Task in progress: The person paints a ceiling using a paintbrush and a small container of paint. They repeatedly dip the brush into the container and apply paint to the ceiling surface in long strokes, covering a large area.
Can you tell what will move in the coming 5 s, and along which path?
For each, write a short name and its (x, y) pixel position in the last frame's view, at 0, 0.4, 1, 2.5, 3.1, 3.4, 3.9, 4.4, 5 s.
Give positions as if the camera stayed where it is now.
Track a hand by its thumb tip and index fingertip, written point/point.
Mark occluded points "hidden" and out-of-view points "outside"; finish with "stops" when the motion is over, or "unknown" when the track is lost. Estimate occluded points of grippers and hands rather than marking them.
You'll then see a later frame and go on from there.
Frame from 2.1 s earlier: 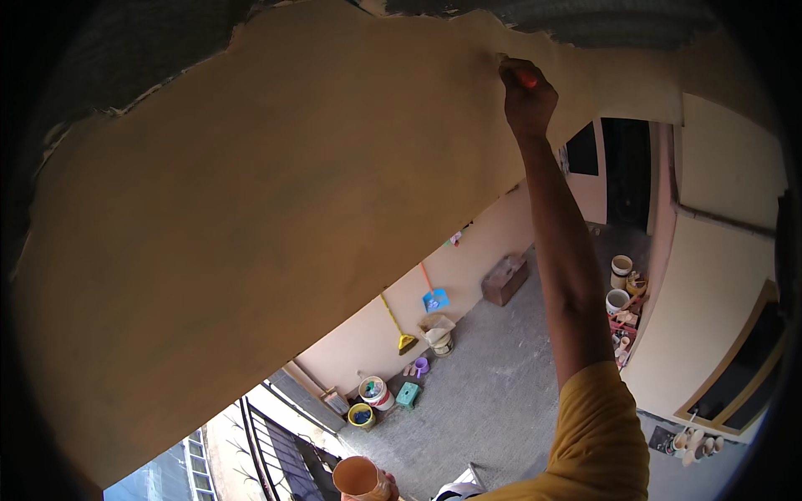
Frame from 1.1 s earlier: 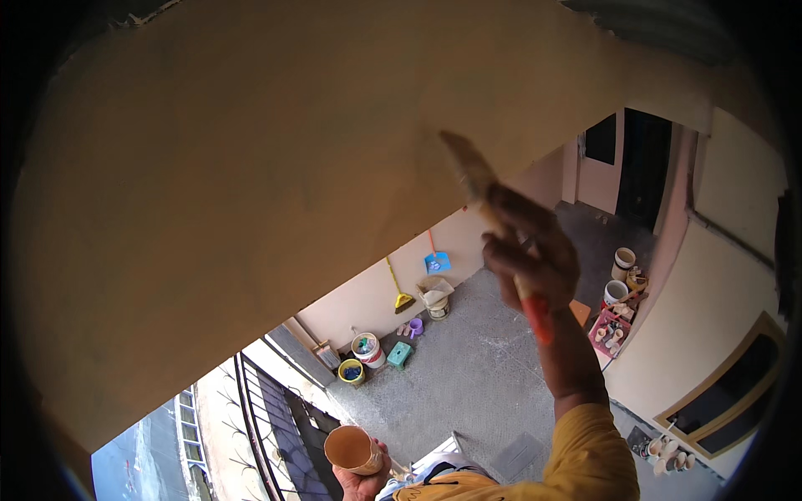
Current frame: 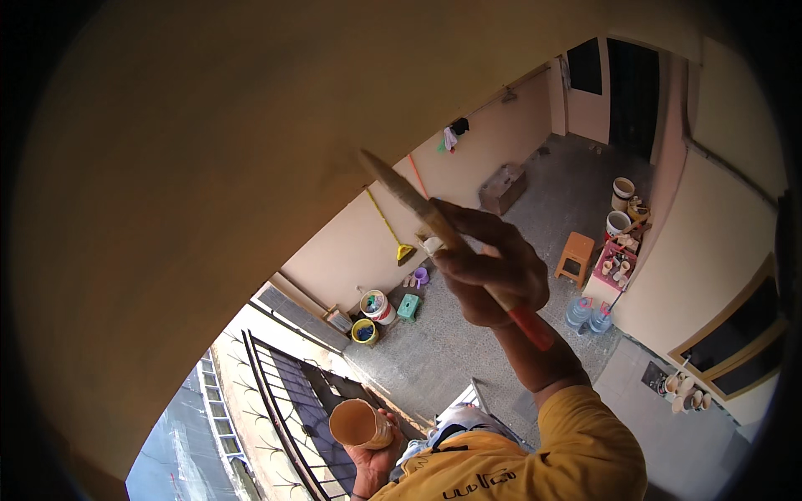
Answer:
paintbrush with red-tipped handle: (449, 238) (481, 141) (498, 141) (525, 105) (564, 133) (543, 106) (536, 122) (547, 113) (562, 129)
left hand: (338, 422)/(368, 413) (334, 424)/(355, 413) (332, 422)/(352, 412) (346, 415)/(361, 404) (349, 411)/(366, 400) (351, 413)/(366, 402) (353, 409)/(369, 398) (351, 415)/(365, 403) (353, 417)/(369, 405)
right hand: (435, 263)/(447, 263) (496, 139)/(505, 127) (485, 146)/(490, 142) (541, 108)/(542, 108) (573, 134)/(576, 127) (551, 114)/(554, 120) (543, 133)/(550, 139) (572, 123)/(557, 106) (583, 136)/(574, 128)

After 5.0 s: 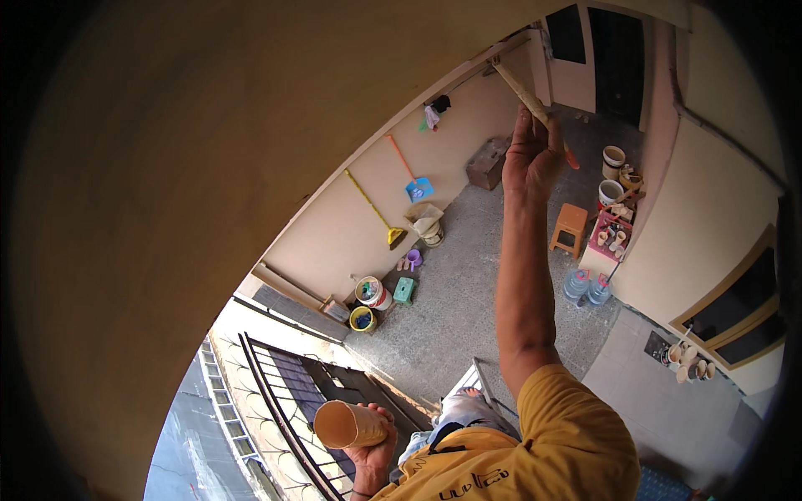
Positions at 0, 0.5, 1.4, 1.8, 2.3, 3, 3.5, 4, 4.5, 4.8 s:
paintbrush with red-tipped handle: (534, 106) (475, 144) (389, 204) (397, 259) (359, 242) (405, 202) (374, 220) (429, 180) (464, 141) (472, 120)
small paint cup: (348, 426) (350, 428) (348, 434) (344, 437) (343, 438) (339, 444) (341, 438) (338, 438) stops
left hand: (342, 420)/(357, 407) (340, 423)/(358, 410) (337, 428)/(352, 415) (332, 432)/(347, 417) (331, 434)/(345, 419) (327, 440)/(342, 423) (330, 435)/(345, 419) (326, 436)/(341, 419) stops
right hand: (559, 114)/(549, 105) (468, 150)/(478, 138) (423, 200)/(406, 193) (389, 285)/(392, 285) (349, 291)/(366, 288) (433, 200)/(446, 180) (380, 219)/(411, 195) (435, 167)/(458, 159) (478, 128)/(484, 121) (496, 109)/(501, 98)

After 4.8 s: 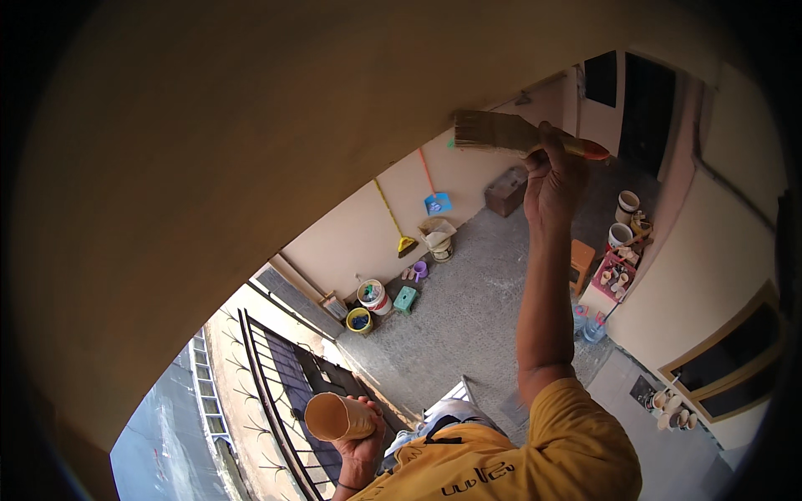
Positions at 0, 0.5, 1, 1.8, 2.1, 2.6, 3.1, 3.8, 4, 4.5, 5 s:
paintbrush with red-tipped handle: (529, 138) (500, 147) (492, 152) (494, 168) (543, 148) (541, 153) (478, 176) (457, 274) (490, 257) (449, 343) (388, 383)
small paint cup: (338, 418) (339, 415) (344, 414) (346, 412) (341, 414) (343, 414) (344, 415) (356, 400) (363, 389) (388, 385) (394, 392)
left hand: (328, 412)/(347, 399) (331, 410)/(348, 398) (333, 407)/(353, 394) (339, 405)/(355, 394) (335, 406)/(351, 393) (337, 406)/(353, 394) (337, 407)/(354, 395) (339, 394)/(363, 381) (346, 383)/(373, 377) (354, 386)/(377, 368) (354, 387)/(378, 373)
right hand: (550, 132)/(553, 125) (486, 153)/(496, 143) (475, 172)/(479, 162) (481, 185)/(488, 188) (559, 159)/(567, 157) (557, 151)/(567, 149) (464, 187)/(469, 189) (452, 292)/(476, 279) (513, 254)/(513, 251) (464, 347)/(475, 310) (388, 392)/(386, 374)

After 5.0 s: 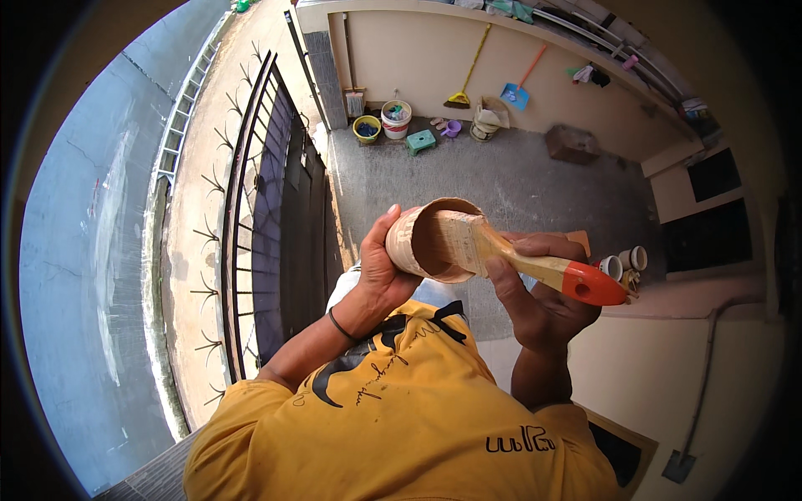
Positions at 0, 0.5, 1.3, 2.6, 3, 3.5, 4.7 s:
paintbrush with red-tipped handle: (511, 256) (487, 250) (517, 244) (522, 253) (521, 253) (522, 256) (523, 233)
small paint cup: (432, 240) (432, 246) (425, 241) (425, 234) (425, 235) (426, 237) (415, 237)
right hand: (495, 263)/(524, 247) (462, 254)/(475, 238) (512, 254)/(541, 236) (510, 260)/(539, 250) (515, 262)/(546, 252) (515, 265)/(544, 252) (568, 232)/(547, 231)

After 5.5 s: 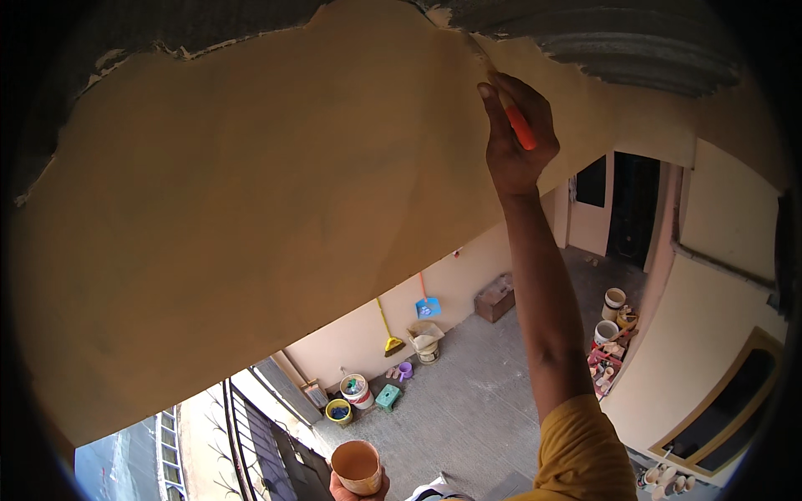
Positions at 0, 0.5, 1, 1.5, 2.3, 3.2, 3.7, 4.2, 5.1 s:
paintbrush with red-tipped handle: (499, 90) (471, 96) (494, 75) (497, 73) (436, 55) (438, 32) (445, 19) (448, 51) (483, 16)
right hand: (485, 92)/(499, 81) (458, 99)/(471, 83) (481, 78)/(493, 69) (485, 77)/(496, 66) (429, 59)/(439, 45) (422, 39)/(431, 26) (425, 25)/(432, 14) (431, 56)/(442, 41) (470, 15)/(475, 7)

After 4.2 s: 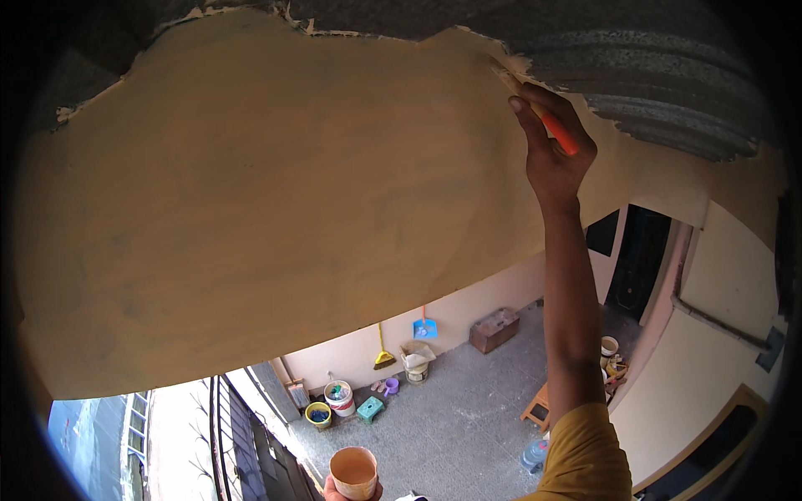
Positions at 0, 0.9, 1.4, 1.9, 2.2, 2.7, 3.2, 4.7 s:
paintbrush with red-tipped handle: (529, 100) (559, 73) (552, 65) (521, 100) (516, 90) (467, 146) (469, 198) (489, 162)
small paint cup: (355, 473) (355, 474) (357, 475) (357, 475) (357, 475) (355, 475) (346, 475) (311, 468)
left hand: (332, 470)/(353, 463) (331, 470)/(353, 463) (334, 472)/(356, 464) (332, 472)/(354, 465) (331, 471)/(353, 465) (329, 470)/(352, 464) (322, 470)/(344, 465) (300, 465)/(327, 462)
right hand: (514, 101)/(525, 90) (549, 70)/(554, 64) (544, 58)/(551, 53) (510, 100)/(516, 87) (505, 90)/(511, 80) (463, 135)/(468, 121) (472, 187)/(477, 174) (501, 155)/(502, 141)

